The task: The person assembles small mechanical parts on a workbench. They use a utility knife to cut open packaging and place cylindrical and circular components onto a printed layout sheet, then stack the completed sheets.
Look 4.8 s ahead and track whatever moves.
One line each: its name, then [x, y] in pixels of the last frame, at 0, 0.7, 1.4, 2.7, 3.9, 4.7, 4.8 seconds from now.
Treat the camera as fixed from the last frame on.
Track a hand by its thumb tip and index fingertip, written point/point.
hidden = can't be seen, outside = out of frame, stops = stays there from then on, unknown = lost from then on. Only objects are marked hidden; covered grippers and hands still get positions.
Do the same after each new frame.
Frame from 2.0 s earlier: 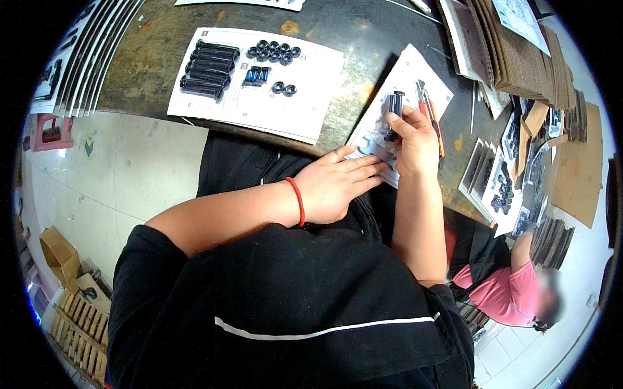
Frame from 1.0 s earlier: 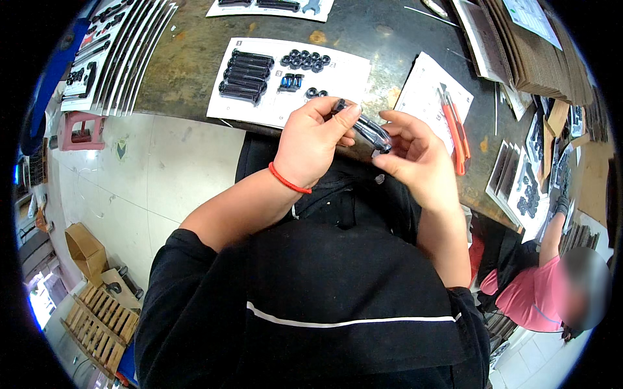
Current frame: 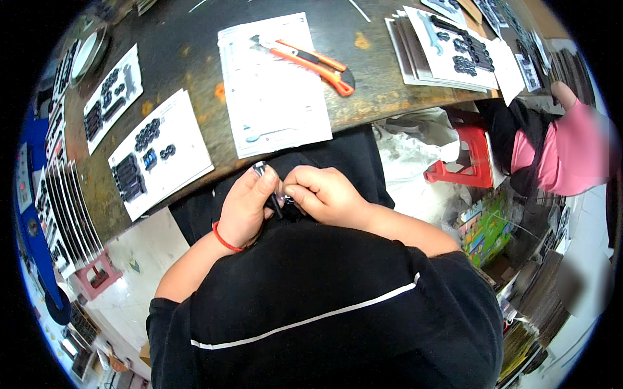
pair of long black bolts: [271, 192] [343, 195] hidden [255, 160] [177, 168] [169, 174] [168, 174]
strip of clear plastic film: [286, 199] [370, 187] [388, 215] [402, 127] hidden hidden hidden
left hand: [268, 168]/[278, 188] [345, 219]/[337, 211] [344, 239]/[340, 225] [259, 151]/[269, 172] [181, 173]/[176, 164] [171, 185]/[162, 175] [172, 186]/[162, 174]
right hand: [286, 189]/[288, 193] [390, 178]/[391, 174] [408, 203]/[408, 200] [402, 138]/[407, 136] [201, 167]/[200, 157] [195, 169]/[189, 151] [195, 169]/[189, 152]

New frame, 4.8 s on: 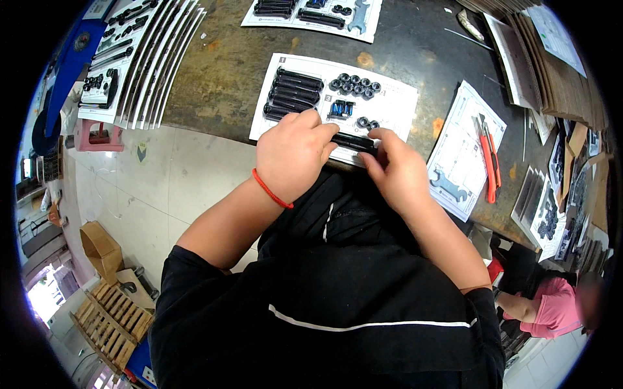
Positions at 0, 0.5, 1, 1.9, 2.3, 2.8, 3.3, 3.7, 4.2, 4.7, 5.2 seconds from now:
pair of black nuts: [368, 123] [378, 121] [393, 133] [394, 168] [394, 185] [400, 212] [403, 234] [424, 220] [425, 204] [395, 188] [377, 122]
small clear plastic scrap: hidden [377, 121] [390, 137] [396, 167] [398, 181] [400, 200] [456, 248] hidden hidden hidden hidden
left hand: [331, 149]/[333, 130] [353, 138]/[354, 116] [380, 130]/[384, 126] [398, 165]/[395, 179] [392, 157]/[398, 178] [401, 195]/[395, 210] [401, 245]/[405, 249] [417, 222]/[424, 221] [421, 209]/[433, 180] [392, 191]/[398, 157] [330, 111]/[332, 79]
right hand: [365, 156]/[373, 138] [381, 134]/[381, 124] [393, 142]/[391, 138] [392, 179]/[397, 183] [410, 179]/[407, 180] [405, 207]/[410, 209] [474, 253]/[463, 251] [479, 248]/[476, 247] [504, 241]/[505, 242] [401, 195]/[407, 181] [378, 137]/[379, 114]

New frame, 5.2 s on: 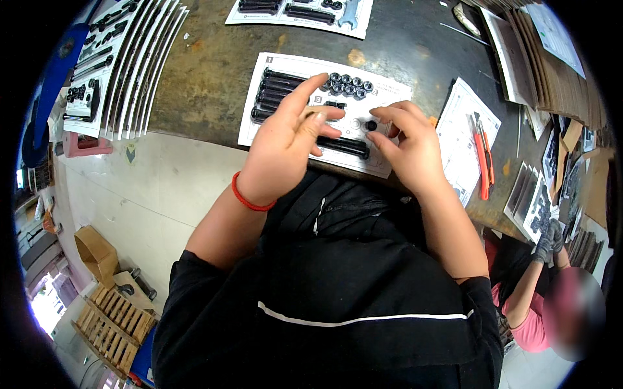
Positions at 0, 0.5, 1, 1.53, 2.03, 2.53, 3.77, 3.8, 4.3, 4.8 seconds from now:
orange utility knife: [482, 156] [482, 156] [482, 156] [480, 150] [434, 219] [448, 225] [449, 240] [449, 240] [428, 247] [433, 242]
printed card with green dot: [465, 142] [465, 142] [465, 142] [465, 142] [465, 142] [465, 142] [465, 142] [465, 142] [458, 171] [452, 157]
left hand: [322, 114]/[323, 80] [330, 120]/[323, 91] [349, 131]/[347, 116] [407, 187]/[426, 164] [404, 182]/[428, 150] [397, 177]/[427, 149] [423, 199]/[433, 186] [423, 199]/[433, 186] [421, 199]/[431, 186] [428, 197]/[432, 182]
right hand: [371, 137]/[372, 114] [359, 139]/[363, 121] [370, 140]/[376, 122] [479, 168]/[489, 162] [433, 241]/[442, 214] [442, 243]/[450, 221] [461, 243]/[454, 222] [461, 241]/[454, 221] [437, 257]/[436, 235] [446, 251]/[443, 228]

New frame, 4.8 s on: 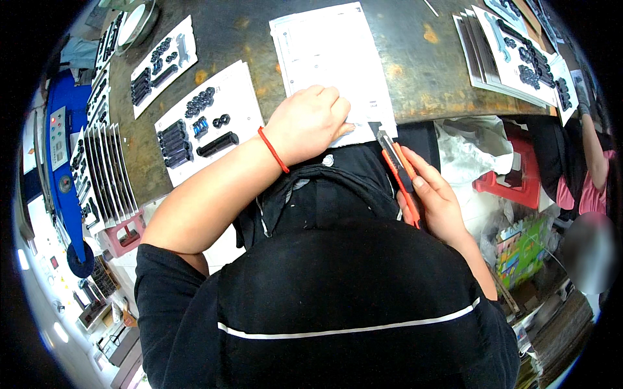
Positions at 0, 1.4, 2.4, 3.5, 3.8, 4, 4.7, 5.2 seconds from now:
orange utility knife: [398, 173] [414, 61] [414, 61] [411, 46] [411, 101] [384, 132] [436, 89] [441, 50]
flat silver wrench: [330, 110] [330, 110] [330, 110] [330, 110] [388, 71] stops
printed card with green dot: [333, 74] [321, 72] [327, 69] [336, 62] [332, 45] stops
left hand: [347, 129]/[338, 113] [362, 124]/[343, 108] [336, 125]/[321, 93] [304, 83]/[322, 52] [339, 79]/[333, 44] [336, 75]/[333, 43] [343, 66]/[331, 33] [386, 69]/[361, 58]
right hand: [416, 176]/[402, 150] [388, 106]/[375, 79] [384, 103]/[375, 79] [412, 68]/[425, 41] [415, 131]/[421, 89] [395, 164]/[391, 124] [437, 119]/[443, 81] [399, 56]/[403, 36]

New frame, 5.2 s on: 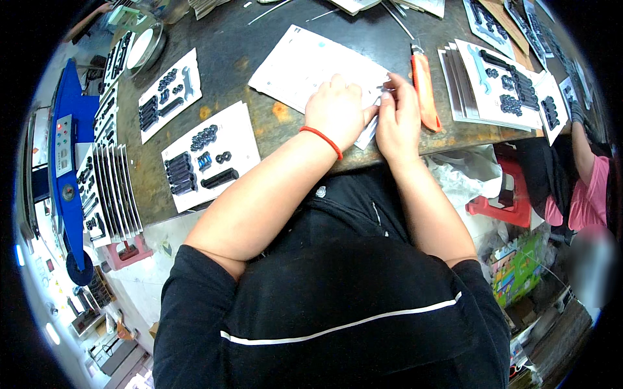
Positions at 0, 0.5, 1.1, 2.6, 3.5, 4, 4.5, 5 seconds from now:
flat silver wrench: [375, 107] [367, 117] [333, 84] [313, 158] [279, 168] [272, 143] [254, 147] [250, 150]
left hand: [373, 108]/[351, 98] [363, 103]/[352, 103] [330, 72]/[340, 81] [295, 172]/[308, 177] [268, 195]/[278, 185] [292, 212]/[300, 199] stops
right hand: [385, 96]/[389, 76] [386, 90]/[393, 73] [369, 101]/[375, 78] [319, 169]/[323, 171] [281, 151]/[276, 133] [265, 121]/[262, 104] [262, 161]/[252, 125] [269, 171]/[248, 130]

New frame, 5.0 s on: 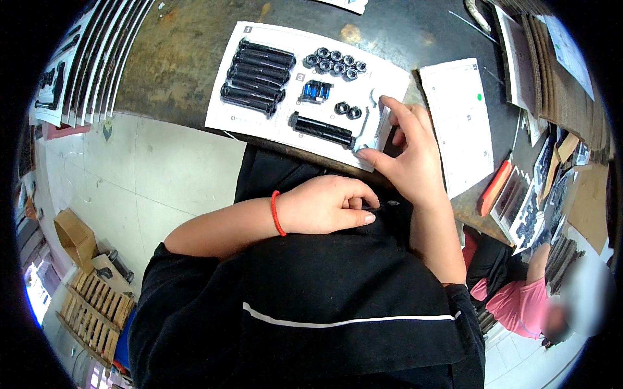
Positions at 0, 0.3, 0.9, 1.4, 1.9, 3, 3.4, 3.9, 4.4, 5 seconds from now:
pair of long black bolts: [322, 130] [322, 130] [324, 131] [321, 131] [321, 131] [321, 131] [308, 150] [310, 166] [309, 173] [324, 81]
pair of black nuts: [348, 110] [348, 110] [348, 110] [348, 110] [348, 110] [348, 110] [339, 135] [341, 150] [343, 154] [365, 71]
flat silver wrench: [369, 123] [367, 123] [370, 122] [370, 122] [370, 122] [370, 122] [360, 150] [360, 166] [361, 168] [391, 87]
white layout sheet with hardware: [309, 94] [309, 94] [309, 94] [309, 94] [309, 94] [307, 92] [306, 104] [310, 117] [308, 122] [318, 52]
left hand: [368, 220]/[371, 207] [367, 222]/[370, 208] [302, 135]/[305, 114] [304, 140]/[311, 116] [275, 137]/[274, 117] [217, 121]/[212, 108] [216, 118]/[210, 108] [221, 122]/[217, 118] [217, 137]/[220, 134] [216, 69]/[222, 68]
right hand: [366, 156]/[383, 101] [365, 155]/[383, 100] [351, 150]/[358, 136] [378, 155]/[388, 137] [364, 159]/[375, 142] [398, 88]/[398, 70] [398, 112]/[398, 96] [397, 123]/[394, 102] [400, 120]/[393, 104] [424, 50]/[414, 36]

